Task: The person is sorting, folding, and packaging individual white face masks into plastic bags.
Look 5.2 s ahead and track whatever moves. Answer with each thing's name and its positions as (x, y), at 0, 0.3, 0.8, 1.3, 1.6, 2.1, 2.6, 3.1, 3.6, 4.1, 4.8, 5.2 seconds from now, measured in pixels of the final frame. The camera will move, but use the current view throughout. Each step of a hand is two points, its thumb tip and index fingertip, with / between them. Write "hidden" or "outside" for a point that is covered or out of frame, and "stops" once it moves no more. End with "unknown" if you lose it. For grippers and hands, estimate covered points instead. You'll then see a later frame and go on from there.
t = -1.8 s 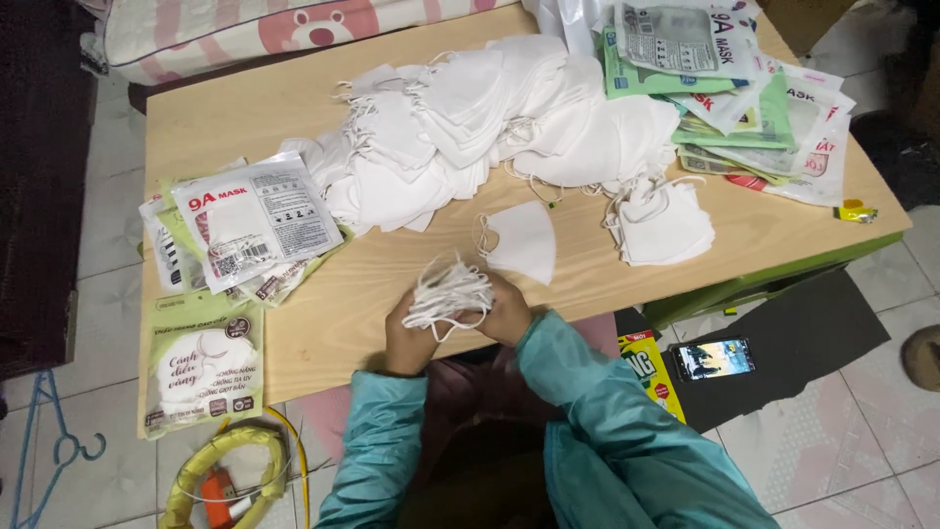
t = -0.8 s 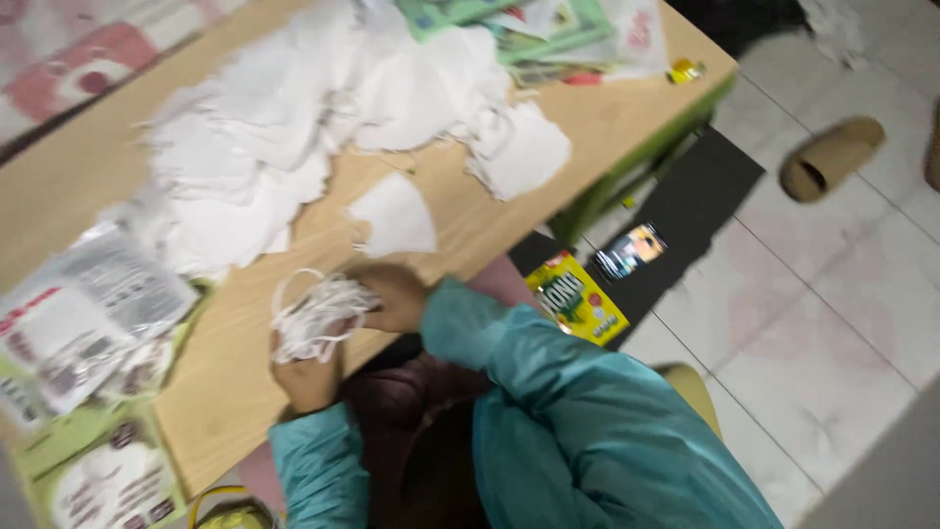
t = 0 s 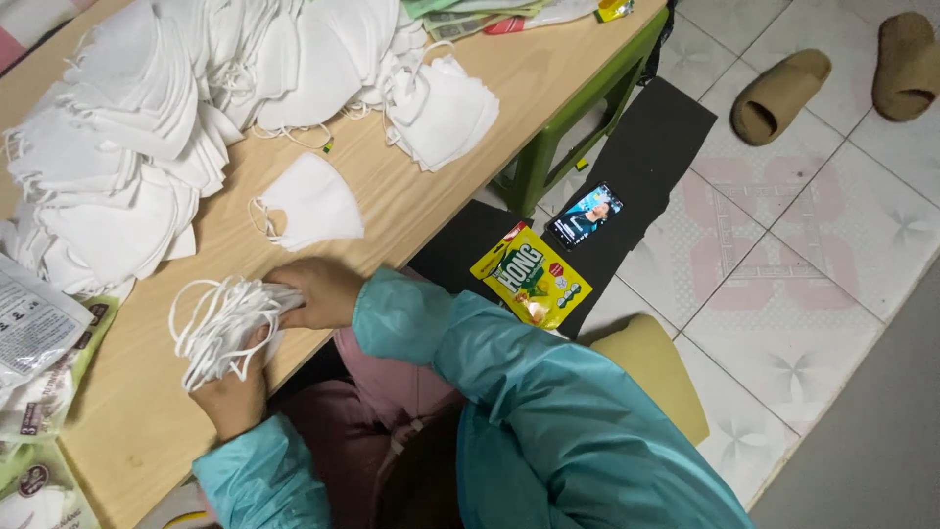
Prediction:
stack of white face masks: (235, 326) (230, 326) (227, 329) (240, 317) (202, 318) (237, 320) stops
left hand: (272, 322)/(233, 316) (262, 323)/(241, 316) (254, 322)/(237, 318) (252, 325)/(228, 310) (174, 311)/(173, 299) (204, 327)/(194, 309) (207, 329)/(195, 309) (203, 328)/(193, 308) stops
right hand: (274, 331)/(261, 288) (269, 329)/(260, 295) (267, 327)/(252, 289) (264, 325)/(249, 291) (277, 278)/(256, 244) (284, 273)/(265, 258) (286, 283)/(266, 261) (277, 282)/(254, 271) (286, 285)/(264, 271) (274, 310)/(251, 278) (279, 311)/(247, 244) (285, 306)/(247, 250)

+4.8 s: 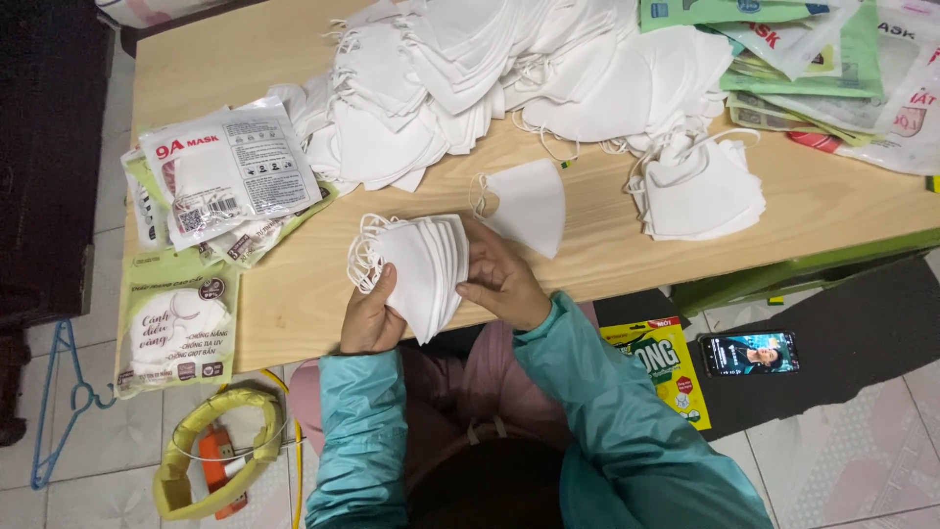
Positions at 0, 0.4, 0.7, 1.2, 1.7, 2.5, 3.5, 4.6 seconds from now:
right hand: (457, 289)/(468, 220) (463, 286)/(466, 225) (465, 284)/(463, 230) (459, 284)/(455, 247) (472, 265)/(465, 237) (470, 272)/(469, 225) (471, 275)/(460, 254) (476, 266)/(480, 220)

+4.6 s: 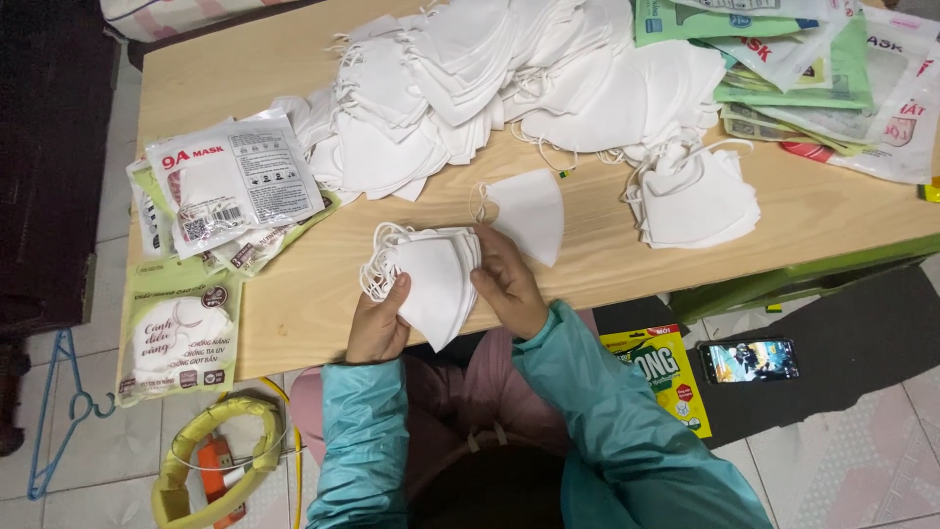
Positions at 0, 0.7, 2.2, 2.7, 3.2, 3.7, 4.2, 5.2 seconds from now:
stack of white face masks: (429, 279) (436, 275) (422, 267) (423, 265) (365, 283) (323, 327) (584, 241) (526, 240)
clear bag with purple 9A MASK print: (742, 4) (742, 4) (742, 4) outside (536, 94) (414, 243) (411, 253) (409, 250)
left hand: (403, 270)/(404, 254) (434, 288)/(414, 267) (415, 273)/(395, 266) (415, 272)/(404, 267) (356, 292)/(330, 288) (318, 359)/(305, 345) (468, 251)/(449, 230) (484, 250)/(467, 223)
right hand: (476, 272)/(480, 227) (468, 278)/(482, 223) (680, 104)/(665, 105) (671, 38)/outside (472, 199)/(462, 137) (415, 311)/(393, 285) (600, 241)/(584, 216) (541, 225)/(518, 222)

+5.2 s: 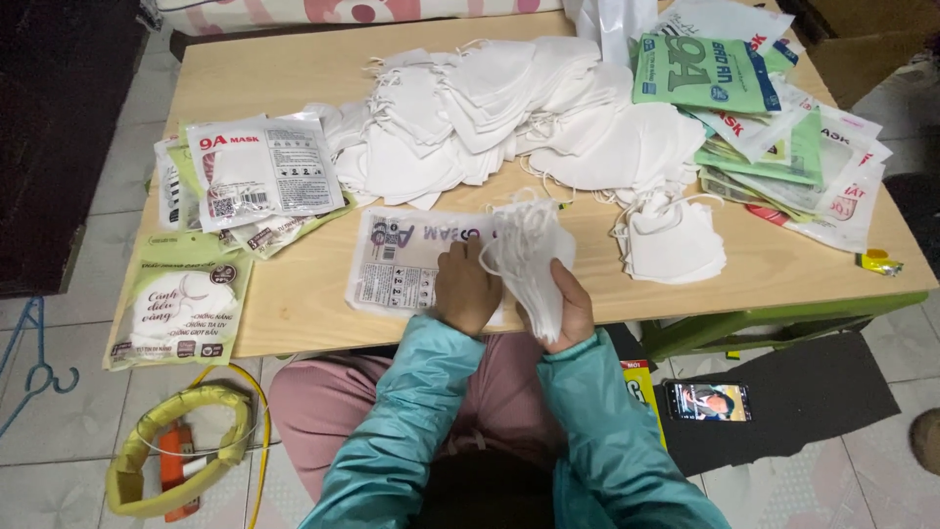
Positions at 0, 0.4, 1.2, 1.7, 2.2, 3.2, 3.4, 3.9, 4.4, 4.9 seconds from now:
stack of white face masks: (535, 264) (491, 258) (494, 267) (487, 271) (477, 276) (494, 281) (489, 291) (488, 290) (461, 284) (442, 282)
clear bag with purple 9A MASK print: (426, 262) (419, 264) (412, 267) (410, 266) (410, 267) (400, 262) (396, 264) (413, 269) (420, 269) (408, 275)
left hand: (490, 272)/(478, 246) (485, 256)/(471, 253) (478, 264)/(463, 263) (460, 277)/(452, 275) (453, 269)/(450, 271) (450, 276)/(448, 264) (441, 279)/(442, 266) (466, 296)/(467, 279) (470, 303)/(476, 290) (457, 285)/(454, 273)
right hand: (549, 253)/(529, 248) (512, 246)/(499, 235) (499, 261)/(501, 244) (491, 266)/(521, 230) (483, 285)/(461, 262) (510, 277)/(549, 238) (513, 287)/(550, 251) (508, 288)/(513, 283) (489, 291)/(493, 286) (469, 295)/(472, 283)

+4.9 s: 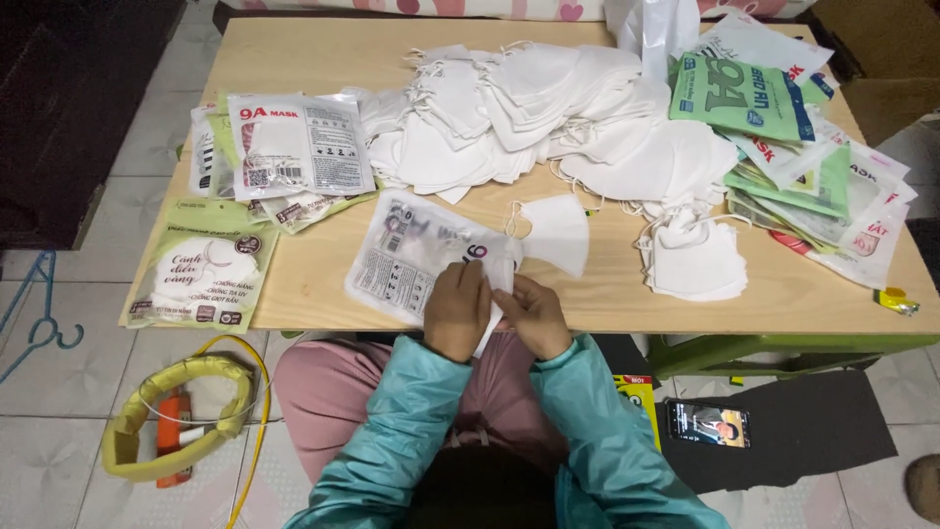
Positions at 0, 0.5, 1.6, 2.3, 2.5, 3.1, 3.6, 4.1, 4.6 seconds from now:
stack of white face masks: (464, 273) (472, 265) (266, 305) (149, 285) stops
clear bag with purple 9A MASK print: (433, 263) (455, 255) (287, 302) (166, 280) stops
white folded face mask: (557, 231) (557, 231) (557, 231) (557, 231) (548, 225) (512, 232) (478, 241) (467, 233) (448, 224)
left hand: (483, 277)/(480, 265) (509, 295)/(506, 279) (229, 338)/(223, 334) (163, 337)/(100, 359) (251, 299)/(208, 295) (454, 201)/(459, 195) (455, 216)/(459, 211) (435, 218)/(445, 204) (417, 221)/(427, 206)
right hand: (490, 289)/(493, 277) (509, 281)/(502, 293) (507, 287)/(501, 275) (567, 264)/(575, 253) (559, 244)/(596, 219) (539, 234)/(544, 219) (547, 222)/(554, 216) (541, 234)/(552, 226) (564, 220)/(569, 215)

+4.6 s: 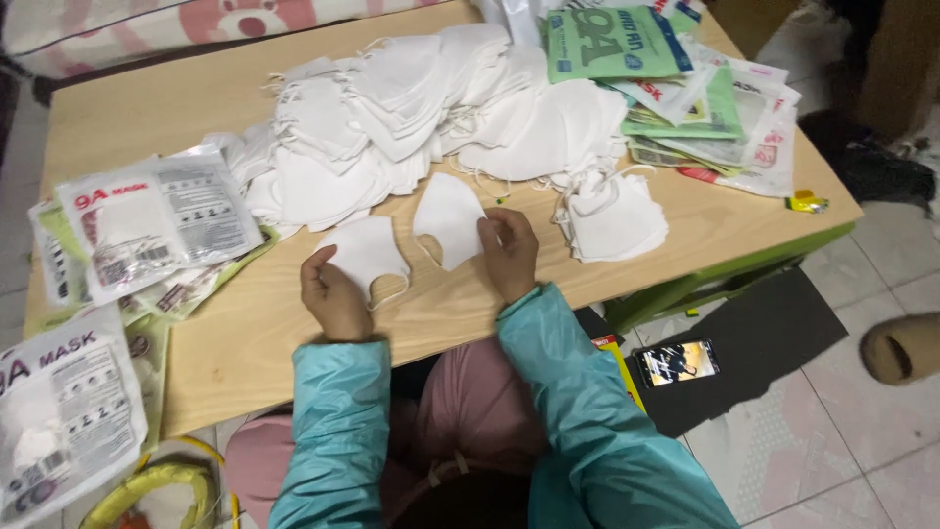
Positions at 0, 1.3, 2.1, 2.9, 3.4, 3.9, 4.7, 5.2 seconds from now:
white folded face mask: (366, 256) (423, 280) (410, 284) (398, 295) hidden hidden hidden hidden
white folded face mask: (449, 219) (433, 274) hidden hidden hidden hidden hidden hidden
white folded face mask: hidden (624, 214) (474, 292) (440, 279) (434, 290) stops
white folded face mask: hidden hidden (616, 211) (616, 211) (616, 211) (616, 211) (613, 218) (600, 225)
left hand: (326, 267)/(331, 248) (395, 269)/(401, 254) (380, 258)/(399, 258) (373, 262)/(382, 264) (409, 274)/(404, 249) (405, 272)/(408, 258) stops
right hand: (479, 222)/(483, 214) (618, 254)/(605, 232) (494, 262)/(493, 244) (489, 262)/(488, 252) (476, 267)/(476, 254) (593, 257)/(590, 232) (588, 248)/(590, 240) (570, 253)/(567, 246)

